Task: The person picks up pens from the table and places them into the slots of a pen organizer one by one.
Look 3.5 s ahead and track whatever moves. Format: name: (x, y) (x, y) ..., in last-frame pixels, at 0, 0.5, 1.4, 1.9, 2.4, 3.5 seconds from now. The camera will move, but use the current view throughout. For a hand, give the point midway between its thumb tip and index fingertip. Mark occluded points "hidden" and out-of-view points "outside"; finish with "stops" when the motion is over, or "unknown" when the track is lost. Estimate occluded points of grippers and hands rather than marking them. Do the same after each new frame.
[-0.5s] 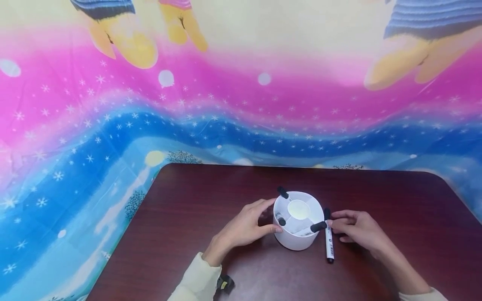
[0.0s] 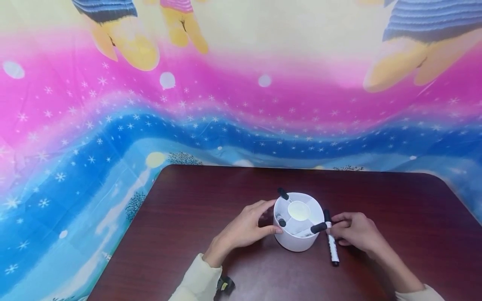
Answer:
white marker with black cap: (331, 238) (334, 224) (342, 192) (332, 195) (327, 199) (318, 205)
right hand: (333, 226) (340, 212) (351, 187) (341, 188) (336, 192) (324, 197)

